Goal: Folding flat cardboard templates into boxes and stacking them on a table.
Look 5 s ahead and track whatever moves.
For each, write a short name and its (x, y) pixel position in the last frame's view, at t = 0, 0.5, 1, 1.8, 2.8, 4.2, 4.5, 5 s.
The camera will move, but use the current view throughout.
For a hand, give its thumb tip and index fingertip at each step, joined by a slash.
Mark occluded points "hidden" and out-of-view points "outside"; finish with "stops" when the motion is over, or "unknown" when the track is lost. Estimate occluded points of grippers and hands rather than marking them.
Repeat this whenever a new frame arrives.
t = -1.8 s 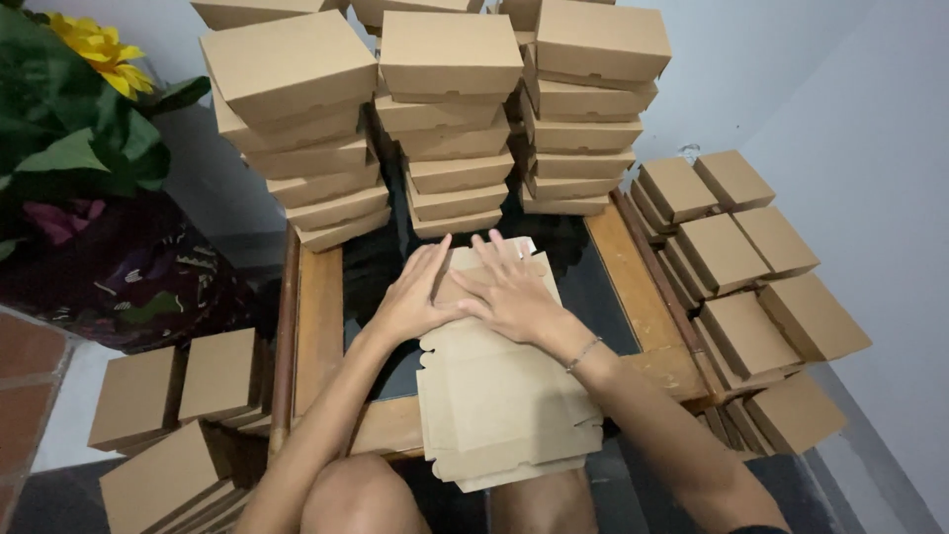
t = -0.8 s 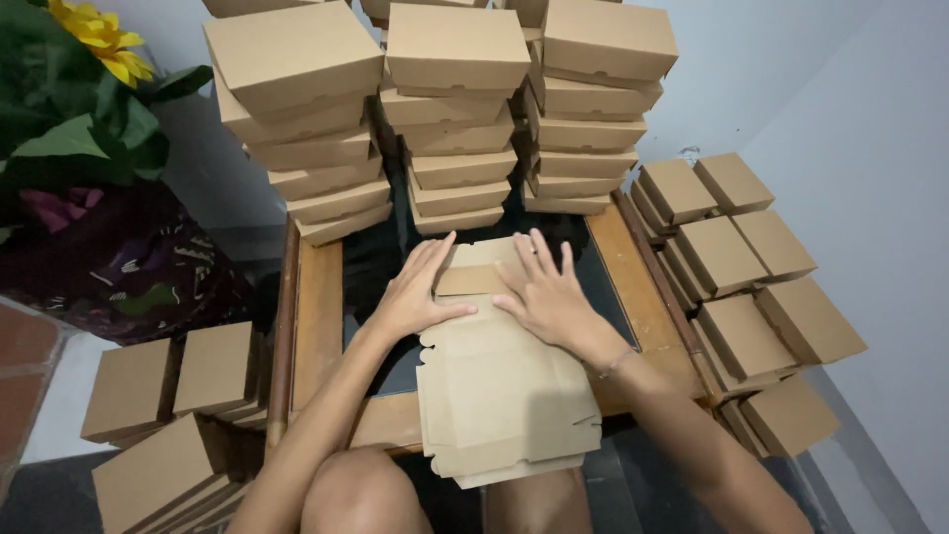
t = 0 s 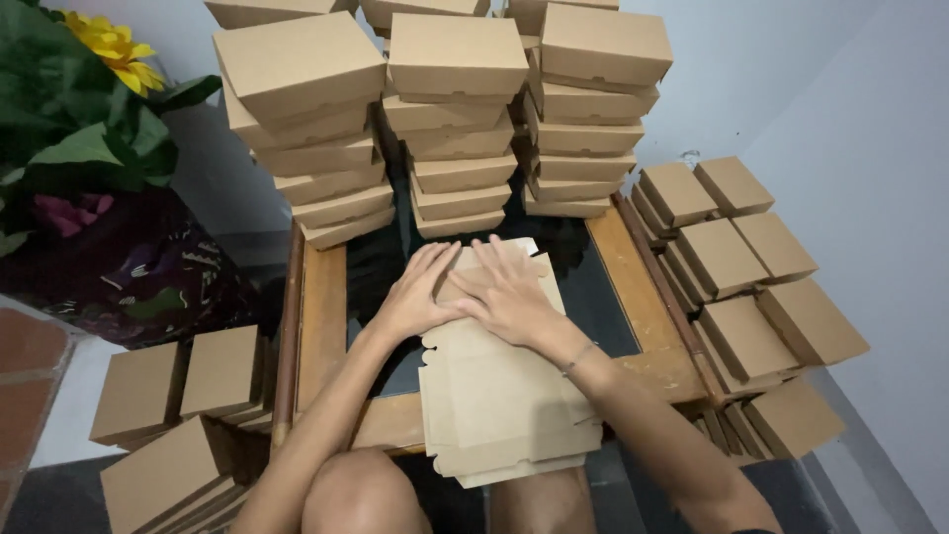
flat cardboard box template: (500, 360) (502, 362) (505, 347) (542, 306) stops
left hand: (474, 313)/(462, 242) (478, 312)/(472, 265) (454, 262)/(459, 262) (457, 339)/(437, 273) (472, 368)/(465, 361) (464, 338)/(468, 304) stops
right hand: (454, 302)/(452, 277) (533, 296)/(539, 265) (564, 349)/(576, 309) (583, 223)/(583, 177) (503, 353)/(490, 347) (474, 348)/(487, 334) (472, 351)/(480, 321) (458, 358)/(475, 324)

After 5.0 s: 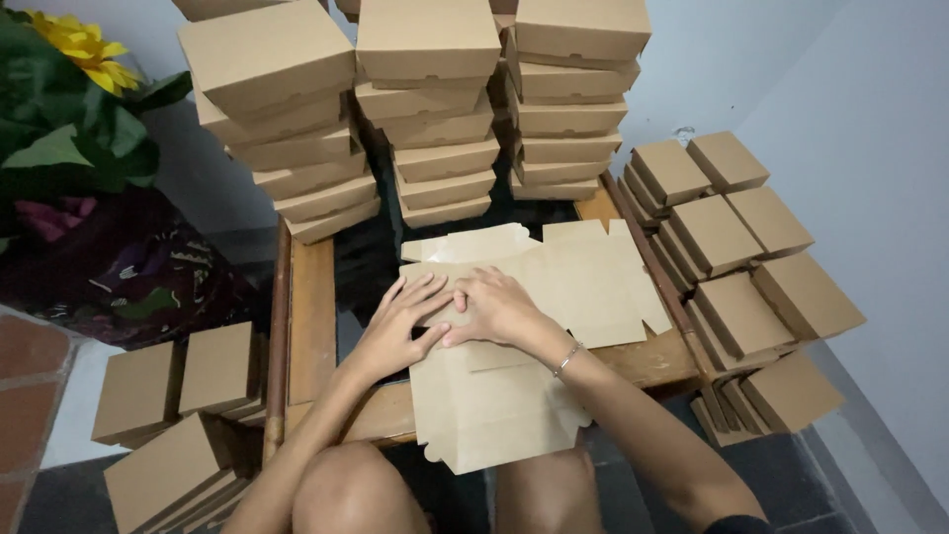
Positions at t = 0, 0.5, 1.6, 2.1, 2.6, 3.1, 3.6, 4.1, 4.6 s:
left hand: (450, 329)/(456, 295) (449, 328)/(455, 295) (451, 327)/(455, 296) (451, 327)/(456, 296) (449, 328)/(455, 296) (456, 337)/(455, 321) (440, 344)/(442, 342) (468, 377)/(458, 359) (461, 332)/(453, 349)
right hand: (449, 349)/(464, 314) (438, 349)/(462, 314) (472, 345)/(478, 313) (457, 350)/(473, 313) (441, 353)/(467, 313) (485, 359)/(494, 320) (522, 352)/(510, 333) (502, 372)/(501, 352) (496, 329)/(498, 332)

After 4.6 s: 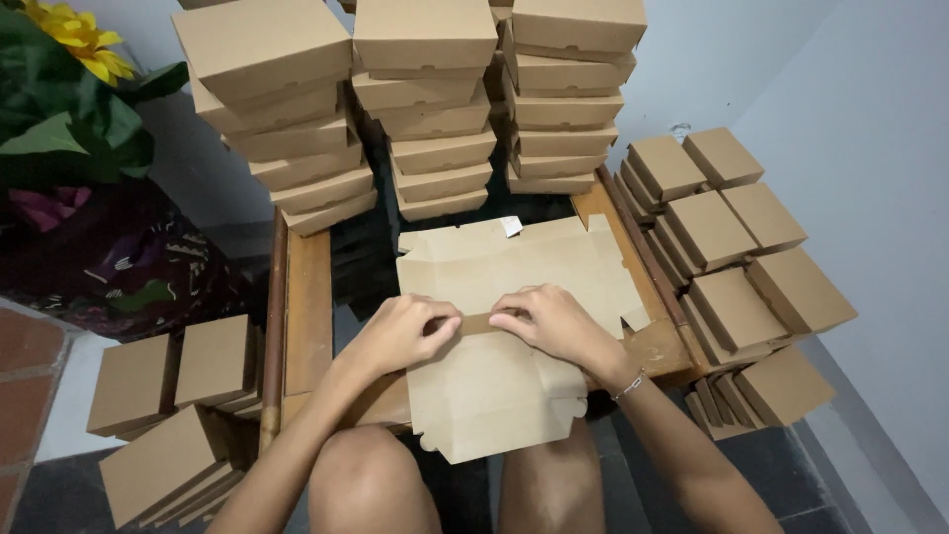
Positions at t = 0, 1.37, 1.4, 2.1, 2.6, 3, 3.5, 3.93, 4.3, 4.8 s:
flat cardboard box template: (513, 279) (511, 279) (511, 279) (510, 280) (510, 281) (510, 280) (510, 282) (507, 281) (479, 289) (461, 286)
left hand: (457, 323)/(449, 339) (458, 312)/(465, 294) (458, 310)/(465, 294) (447, 294)/(462, 293) (444, 293)/(450, 295) (452, 300)/(448, 296) (465, 323)/(456, 297) (478, 323)/(471, 324) (419, 341)/(418, 342) (461, 325)/(454, 345)
right hand: (492, 319)/(493, 322) (496, 336)/(515, 306) (495, 336)/(515, 306) (462, 340)/(481, 302) (443, 337)/(461, 303) (442, 339)/(474, 297) (507, 334)/(541, 308) (523, 362)/(536, 329) (500, 342)/(509, 341) (482, 364)/(491, 338)

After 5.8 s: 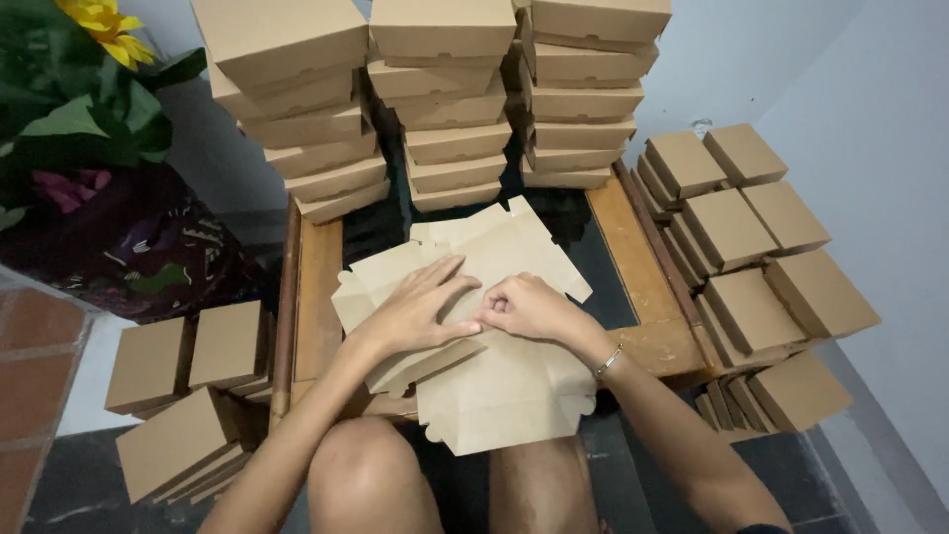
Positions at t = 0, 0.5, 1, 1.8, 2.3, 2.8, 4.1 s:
left hand: (487, 332)/(481, 288) (479, 323)/(481, 281) (473, 318)/(479, 283) (466, 312)/(475, 277) (469, 317)/(474, 276) (469, 316)/(475, 276) (508, 339)/(508, 321)
right hand: (487, 316)/(494, 322) (487, 327)/(503, 310) (495, 332)/(508, 307) (464, 340)/(482, 310) (474, 335)/(496, 302) (520, 331)/(541, 301) (544, 402)/(528, 389)

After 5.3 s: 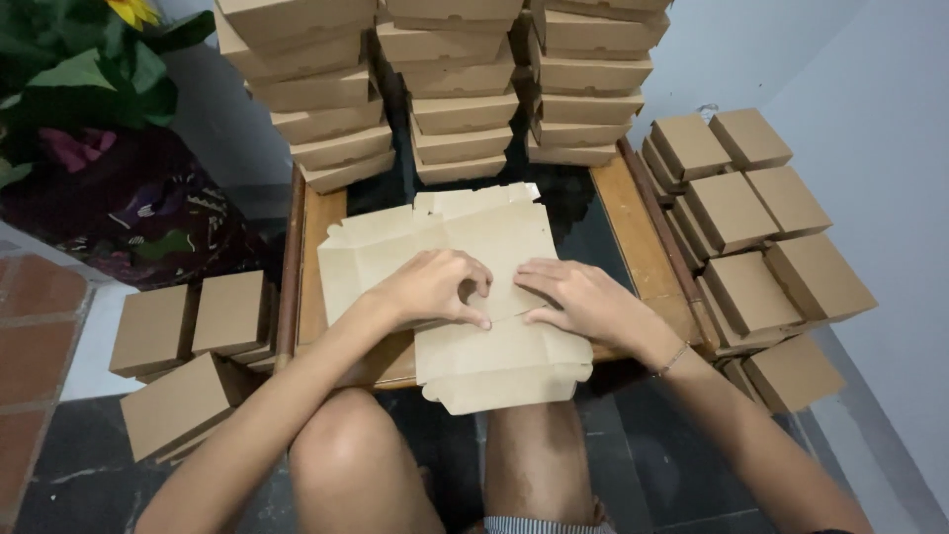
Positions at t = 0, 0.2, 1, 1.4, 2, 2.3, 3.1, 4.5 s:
flat cardboard box template: (440, 270) (439, 272) (436, 270) (436, 270) (435, 269) (433, 267) (432, 267) (410, 279)
left hand: (490, 330)/(486, 299) (498, 338)/(487, 300) (485, 292)/(480, 298) (485, 295)/(476, 294) (471, 294)/(460, 271) (473, 289)/(461, 271) (468, 274)/(459, 272) (476, 312)/(457, 319)
right hand: (524, 325)/(517, 285) (513, 318)/(516, 295) (505, 281)/(515, 291) (511, 284)/(527, 280) (522, 301)/(533, 274) (508, 305)/(522, 267) (469, 311)/(482, 273) (531, 326)/(529, 305)

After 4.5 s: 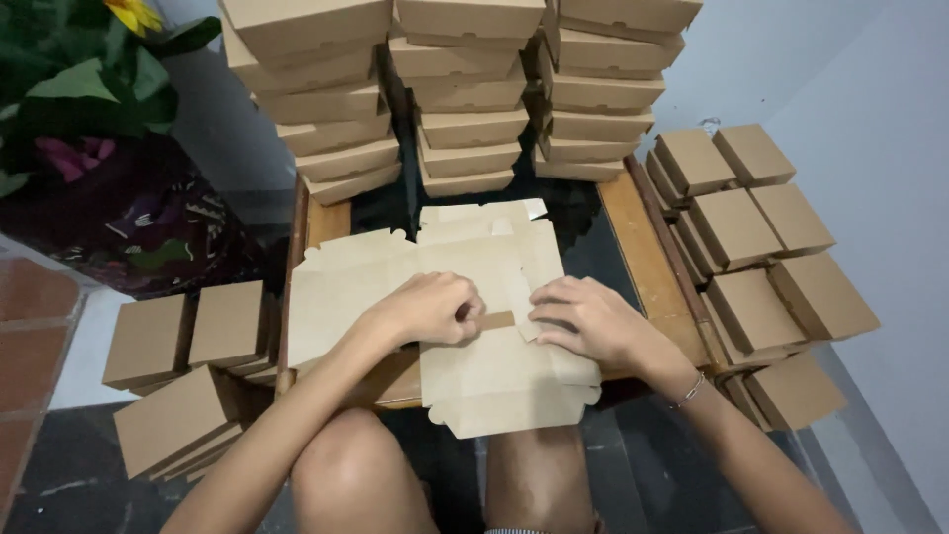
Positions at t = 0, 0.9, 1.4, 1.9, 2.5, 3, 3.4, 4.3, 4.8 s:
left hand: (482, 328)/(463, 335) (505, 308)/(518, 290) (522, 314)/(524, 286) (514, 313)/(522, 285) (513, 314)/(521, 286) (512, 312)/(522, 285) (512, 313)/(520, 285) (489, 286)/(487, 219) (493, 240)/(483, 236)
right hand: (538, 342)/(535, 320) (517, 312)/(529, 315) (515, 319)/(530, 299) (533, 321)/(553, 296) (531, 321)/(546, 297) (526, 323)/(541, 301) (514, 327)/(535, 303) (533, 316)/(548, 304) (553, 318)/(555, 304)

